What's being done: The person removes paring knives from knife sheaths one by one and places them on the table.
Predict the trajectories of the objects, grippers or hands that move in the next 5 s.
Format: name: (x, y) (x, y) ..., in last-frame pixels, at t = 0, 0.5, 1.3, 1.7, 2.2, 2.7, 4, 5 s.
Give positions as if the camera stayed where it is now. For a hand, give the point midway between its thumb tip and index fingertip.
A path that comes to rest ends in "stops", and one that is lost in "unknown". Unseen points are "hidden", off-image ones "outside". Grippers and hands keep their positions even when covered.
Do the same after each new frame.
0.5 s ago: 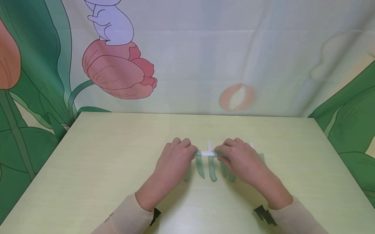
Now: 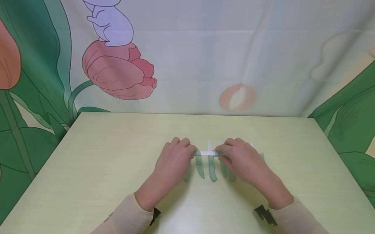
paring knife with green handle and white blade: (200, 153) (199, 152) (198, 152) (198, 152) (197, 151) (195, 149) (191, 147) (174, 145)
green knife sheath: (222, 154) (223, 153) (224, 153) (224, 153) (226, 152) (227, 151) (226, 149) (208, 146)
left hand: (189, 151) (189, 150) (188, 150) (187, 150) (186, 148) (185, 148) (181, 146) (166, 146)
right hand: (211, 152) (212, 151) (212, 151) (212, 151) (214, 150) (215, 149) (215, 147) (199, 143)

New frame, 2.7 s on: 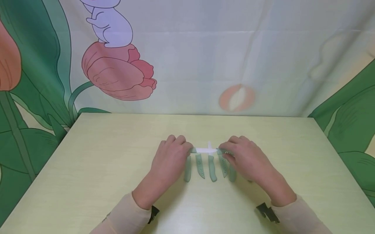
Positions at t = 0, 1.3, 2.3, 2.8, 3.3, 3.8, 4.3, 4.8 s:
paring knife with green handle and white blade: (195, 150) (191, 148) (174, 146) (168, 146) (164, 147) (163, 151) (166, 153) (168, 150)
green knife sheath: (226, 152) (226, 150) (208, 147) (196, 147) (185, 146) (178, 149) (175, 153) hidden
left hand: (185, 148) (181, 146) (166, 146) (161, 147) (159, 149) (158, 151) (161, 153) (162, 154)
right hand: (214, 150) (215, 147) (198, 143) (188, 142) (179, 142) (173, 145) (172, 151) (173, 153)

